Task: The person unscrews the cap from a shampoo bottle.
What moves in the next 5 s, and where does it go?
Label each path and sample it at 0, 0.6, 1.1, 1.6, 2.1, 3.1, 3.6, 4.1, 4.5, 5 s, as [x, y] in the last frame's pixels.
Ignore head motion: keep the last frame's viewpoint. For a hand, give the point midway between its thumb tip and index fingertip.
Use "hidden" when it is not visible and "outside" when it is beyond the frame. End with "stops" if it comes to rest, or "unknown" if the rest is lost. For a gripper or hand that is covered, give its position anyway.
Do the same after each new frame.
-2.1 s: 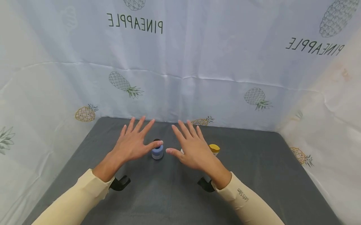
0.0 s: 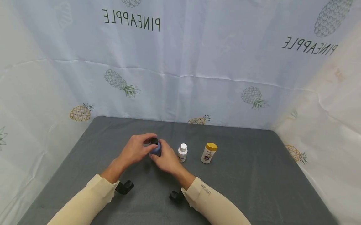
light blue shampoo bottle: [156, 150] [156, 150] [155, 148] [154, 145] [155, 146] [167, 152] [170, 152] [171, 152] [169, 154] [169, 159]
black bottle cap: [154, 141] [153, 141] [151, 140] [149, 136] [150, 137] [163, 142] [167, 142] [168, 142] [165, 142] [165, 145]
left hand: [155, 143] [155, 143] [153, 141] [151, 137] [151, 138] [164, 143] [168, 142] [170, 142] [169, 145] [166, 148]
right hand: [153, 149] [152, 150] [151, 149] [148, 146] [148, 148] [162, 150] [164, 150] [165, 150] [163, 154] [162, 158]

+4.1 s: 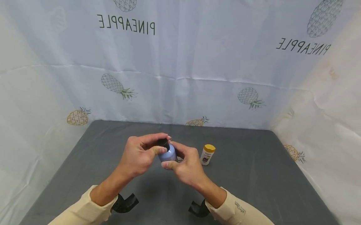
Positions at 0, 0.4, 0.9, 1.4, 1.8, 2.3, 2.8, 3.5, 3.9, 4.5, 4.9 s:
light blue shampoo bottle: [168, 154] [166, 157] [166, 161] [168, 158] [168, 156] [168, 156] [169, 157] [170, 157] stops
left hand: [166, 144] [166, 147] [163, 151] [166, 148] [166, 147] [165, 146] [164, 149] [165, 148] [165, 150] stops
right hand: [162, 153] [160, 156] [159, 161] [161, 155] [162, 153] [162, 154] [163, 155] stops

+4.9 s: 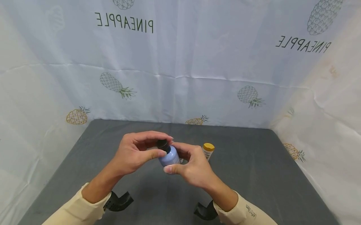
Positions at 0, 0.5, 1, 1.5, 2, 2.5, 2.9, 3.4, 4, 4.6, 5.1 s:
right hand: [163, 156] [162, 156] [162, 157] [161, 158] [162, 158] [161, 160] [162, 161] [162, 161] [161, 162] stops

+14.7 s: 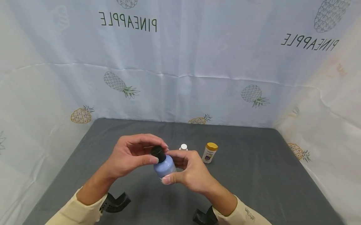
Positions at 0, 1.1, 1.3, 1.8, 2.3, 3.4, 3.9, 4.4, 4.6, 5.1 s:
light blue shampoo bottle: [165, 167] [165, 168] [166, 167] [164, 168] [164, 168] [164, 164] [162, 161] [157, 158] [154, 157] [151, 155]
black bottle cap: [158, 154] [158, 154] [158, 155] [157, 156] [154, 151] [146, 136] [142, 138] [138, 143] [136, 145] [134, 145]
left hand: [158, 155] [161, 159] [163, 162] [160, 166] [158, 162] [146, 139] [143, 141] [140, 146] [138, 147] [137, 146]
right hand: [159, 169] [159, 169] [160, 168] [158, 169] [158, 170] [160, 168] [157, 165] [152, 161] [149, 160] [145, 157]

